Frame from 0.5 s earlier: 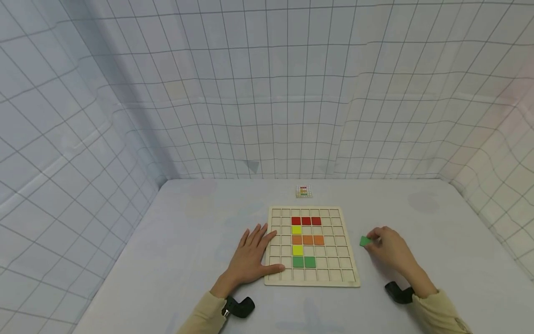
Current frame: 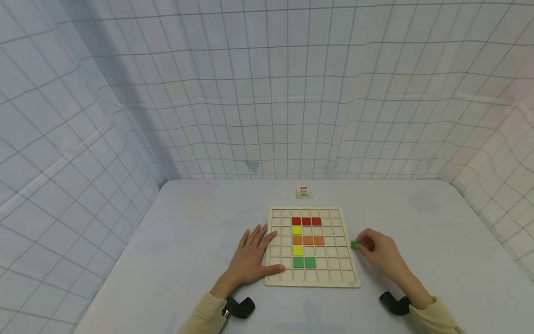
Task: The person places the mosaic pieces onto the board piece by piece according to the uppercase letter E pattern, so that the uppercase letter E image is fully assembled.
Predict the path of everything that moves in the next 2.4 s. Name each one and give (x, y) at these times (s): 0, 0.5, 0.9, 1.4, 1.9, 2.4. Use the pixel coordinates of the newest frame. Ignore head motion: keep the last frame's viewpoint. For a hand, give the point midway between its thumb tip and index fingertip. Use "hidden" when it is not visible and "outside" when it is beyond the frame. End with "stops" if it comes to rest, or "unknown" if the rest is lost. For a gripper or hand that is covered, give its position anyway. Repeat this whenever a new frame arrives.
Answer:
green square mosaic tile: (355, 245) (325, 261) stops
right hand: (347, 246) (318, 261) (314, 261) (316, 267) (318, 269) (320, 263)

